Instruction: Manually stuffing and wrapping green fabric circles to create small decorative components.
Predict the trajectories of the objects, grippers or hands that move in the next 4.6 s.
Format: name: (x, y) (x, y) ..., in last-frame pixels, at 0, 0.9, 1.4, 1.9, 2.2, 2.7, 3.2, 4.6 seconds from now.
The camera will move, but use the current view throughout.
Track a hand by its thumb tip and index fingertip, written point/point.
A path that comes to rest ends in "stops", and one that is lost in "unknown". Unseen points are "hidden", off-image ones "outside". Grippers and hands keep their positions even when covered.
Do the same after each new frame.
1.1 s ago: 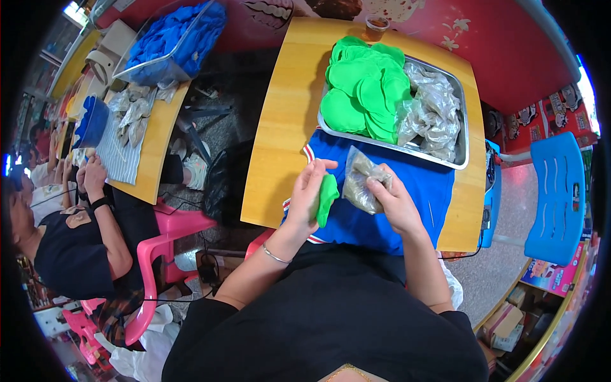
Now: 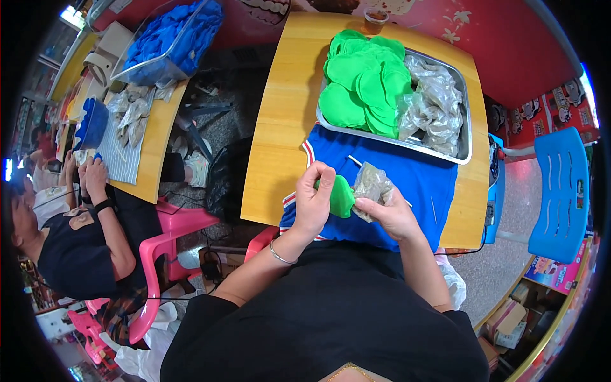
small clear bag of filling: (371, 188) (373, 187) (378, 194) (376, 200) (376, 198) (371, 206) (368, 210) (371, 189)
left hand: (332, 166)/(333, 179) (356, 185)/(351, 186) (354, 178)/(352, 181) (352, 181)/(349, 182) (358, 191)/(353, 189) (353, 186)/(349, 186) (360, 187)/(355, 184) (361, 208)/(354, 183)
right hand: (359, 198)/(359, 178) (363, 197)/(369, 181) (368, 196)/(377, 187) (371, 193)/(366, 186) (363, 196)/(367, 190) (362, 212)/(362, 196) (366, 208)/(356, 197) (369, 190)/(369, 176)

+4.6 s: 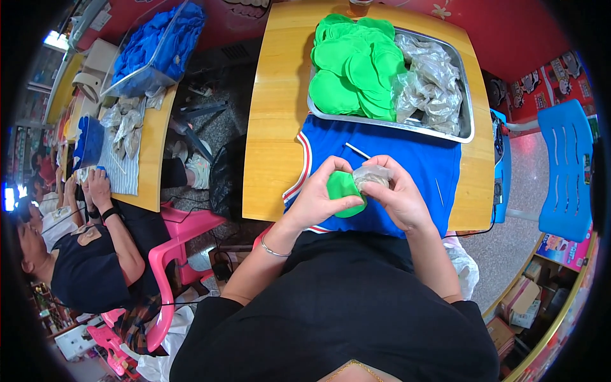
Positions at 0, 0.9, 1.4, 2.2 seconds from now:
green fabric pouch: (346, 195) (353, 201) (368, 207) (364, 205)
left hand: (363, 198)/(353, 172) (367, 204)/(361, 183) (381, 201)/(380, 182) (376, 198)/(369, 187)
right hand: (369, 179)/(369, 164) (372, 195)/(371, 165) (386, 166)/(379, 149) (381, 190)/(384, 171)

